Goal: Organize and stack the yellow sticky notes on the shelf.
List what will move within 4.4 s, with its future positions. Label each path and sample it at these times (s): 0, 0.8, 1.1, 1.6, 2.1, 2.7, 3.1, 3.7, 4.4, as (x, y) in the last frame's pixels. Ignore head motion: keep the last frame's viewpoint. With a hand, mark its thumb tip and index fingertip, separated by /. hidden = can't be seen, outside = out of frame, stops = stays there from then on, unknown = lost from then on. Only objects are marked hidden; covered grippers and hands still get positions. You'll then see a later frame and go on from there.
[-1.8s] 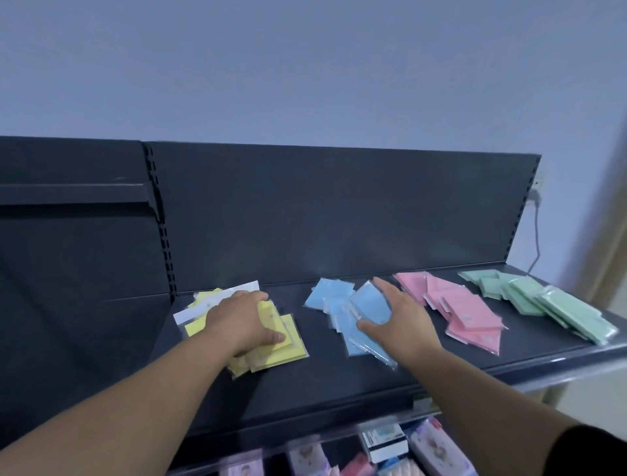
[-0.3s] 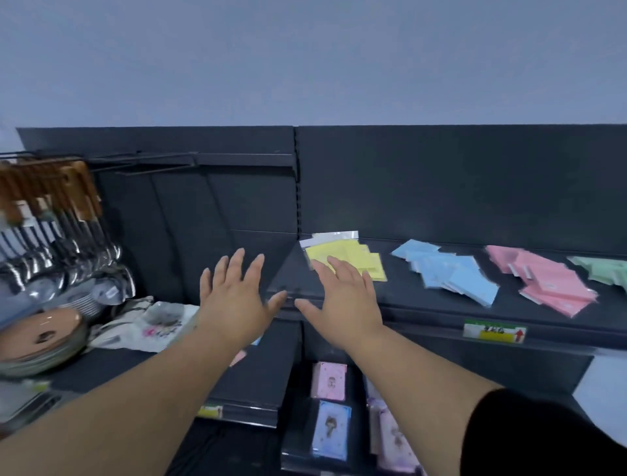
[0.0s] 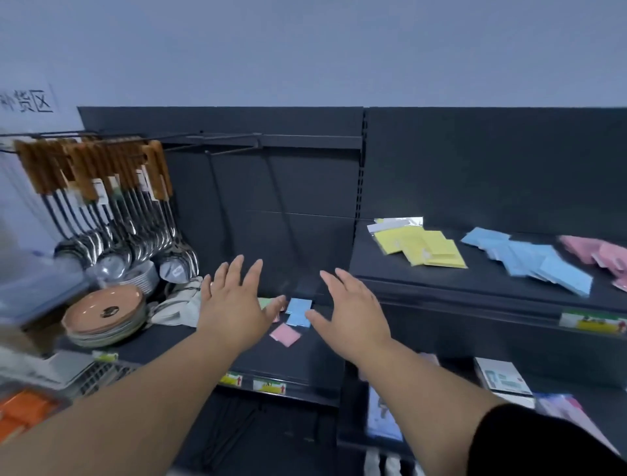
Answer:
green sticky note pack: (265, 303) (265, 303) (265, 303) (268, 301) (263, 303) (267, 319) (264, 311) (270, 285) (332, 235)
bunch of pink sticky note packs: (285, 335) (285, 335) (285, 335) (285, 338) (285, 317) (279, 311) (281, 312) (295, 289) (379, 232)
left hand: (283, 289)/(257, 251) (260, 301)/(248, 279) (265, 306)/(262, 284) (257, 307)/(268, 292) (266, 308)/(265, 302) (269, 328)/(262, 307) (262, 318)/(262, 295) (275, 297)/(273, 270) (329, 235)/(329, 201)
right hand: (306, 306)/(322, 265) (285, 309)/(297, 292) (283, 320)/(296, 303) (278, 335)/(294, 317) (283, 311)/(291, 317) (275, 308)/(285, 305) (276, 314)/(286, 310) (283, 293)/(290, 294) (363, 233)/(367, 233)

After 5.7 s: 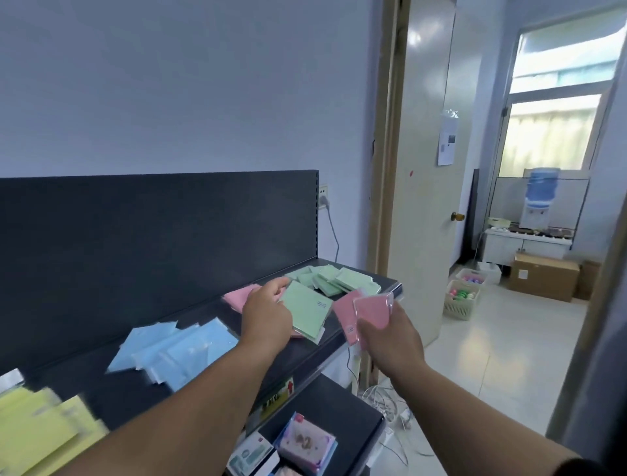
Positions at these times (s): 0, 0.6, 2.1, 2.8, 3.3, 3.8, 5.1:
green sticky note pack: (306, 308) (350, 280) (336, 274) (336, 274) (336, 274) (336, 274) hidden
bunch of pink sticky note packs: (362, 312) (388, 267) (316, 281) (296, 314) (290, 312) stops
left hand: (274, 300)/(288, 275) (338, 274)/(340, 255) (300, 277)/(301, 269) (292, 320)/(280, 302) (286, 318)/(253, 289) (292, 427)/(233, 396) unknown
right hand: (364, 320)/(378, 303) (396, 268)/(397, 260) (332, 281)/(332, 269) (308, 314)/(302, 286) (303, 311)/(300, 277) (312, 406)/(295, 349) unknown

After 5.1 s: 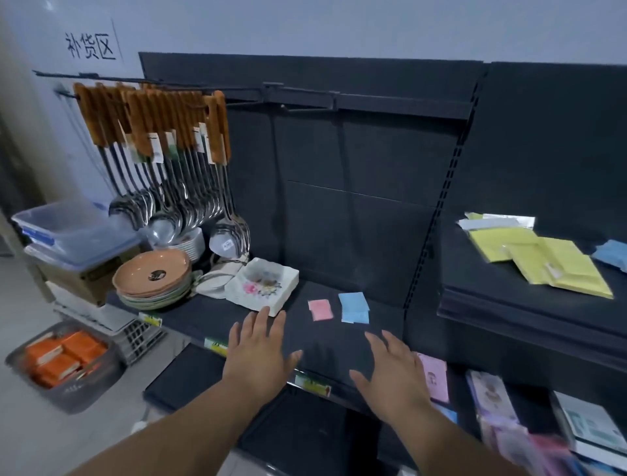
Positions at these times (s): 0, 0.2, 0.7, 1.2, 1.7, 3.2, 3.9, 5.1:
pink sticky note pack: (320, 309) (320, 309) (320, 309) (325, 310) (326, 310) (373, 195) outside outside
pair of blue sticky note packs: (354, 307) (354, 307) (354, 307) (351, 304) (352, 311) (431, 201) outside outside
left hand: (301, 342)/(281, 302) (307, 324)/(289, 292) (317, 321)/(309, 297) (327, 311)/(321, 291) (323, 307)/(323, 288) (365, 197)/(365, 166) outside outside
right hand: (350, 362)/(369, 324) (353, 340)/(369, 310) (340, 331)/(354, 312) (343, 303)/(359, 297) (344, 313)/(372, 305) (423, 202)/(459, 167) outside outside

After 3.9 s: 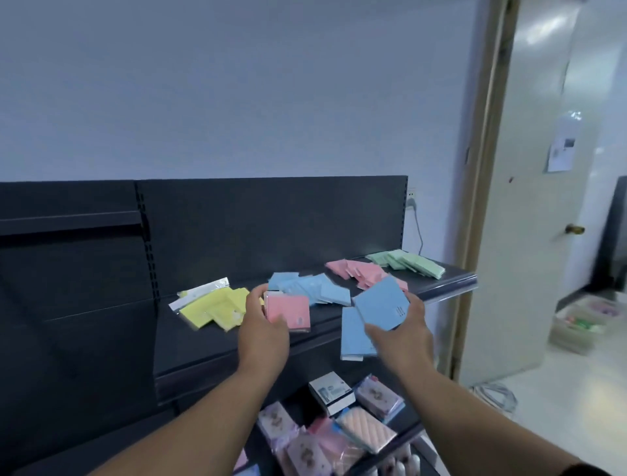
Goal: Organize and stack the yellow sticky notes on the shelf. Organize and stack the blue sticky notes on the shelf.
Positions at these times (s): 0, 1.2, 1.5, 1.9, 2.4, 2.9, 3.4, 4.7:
pink sticky note pack: (288, 311) (389, 283) (385, 278) (392, 283) (392, 283) (392, 283) (392, 283) hidden
pair of blue sticky note packs: (371, 315) (426, 264) (402, 264) (339, 277) (307, 301) (308, 307) (332, 295) (332, 295)
left hand: (276, 316)/(269, 283) (401, 284)/(382, 269) (389, 261)/(374, 255) (354, 275)/(339, 263) (316, 300)/(302, 278) (309, 292)/(297, 275) (223, 323)/(204, 302) (198, 305)/(172, 296)
right hand: (372, 324)/(402, 294) (434, 259)/(451, 241) (419, 258)/(430, 241) (371, 266)/(372, 254) (354, 289)/(344, 272) (348, 295)/(340, 275) (264, 319)/(263, 294) (227, 285)/(228, 279)

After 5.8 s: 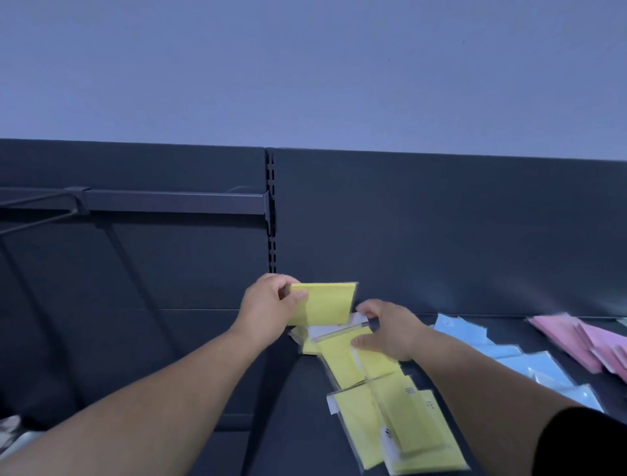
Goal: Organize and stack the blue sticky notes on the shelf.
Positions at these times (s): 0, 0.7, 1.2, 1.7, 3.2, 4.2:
wide yellow sticky note pack: (322, 302) (324, 292) (320, 291) (331, 286) (325, 309) (324, 304)
wide yellow sticky note pack: (346, 352) (346, 358) (346, 358) (342, 330) (351, 310) (328, 292)
left hand: (302, 286)/(302, 289) (301, 278)/(303, 279) (297, 278)/(299, 277) (308, 274)/(314, 276) (335, 297)/(312, 282) (305, 303)/(300, 295)
right hand: (349, 336)/(353, 311) (369, 323)/(365, 325) (359, 347)/(347, 325) (347, 311)/(351, 307) (357, 305)/(360, 294) (339, 301)/(345, 285)

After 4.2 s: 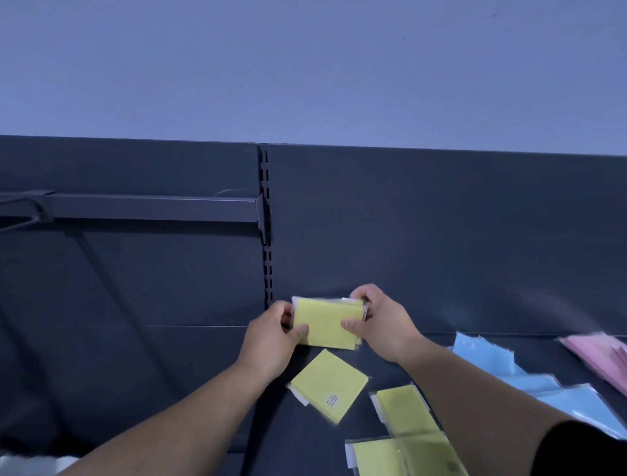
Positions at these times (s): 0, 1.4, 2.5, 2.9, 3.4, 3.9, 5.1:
wide yellow sticky note pack: (327, 323) (322, 325) (320, 328) (321, 328) (322, 328) (322, 332) (313, 324)
wide yellow sticky note pack: (331, 308) (324, 306) (322, 316) (326, 314) (322, 308) (319, 302) (314, 300)
left hand: (305, 322)/(299, 312) (299, 309)/(283, 304) (300, 326)/(302, 305) (299, 328)/(304, 304) (302, 325)/(306, 308) (309, 328)/(306, 319) (293, 314)/(282, 311)
right hand: (344, 320)/(351, 301) (354, 320)/(367, 308) (340, 326)/(333, 307) (342, 333)/(343, 298) (344, 317)/(339, 297) (333, 328)/(342, 303) (328, 320)/(341, 329)

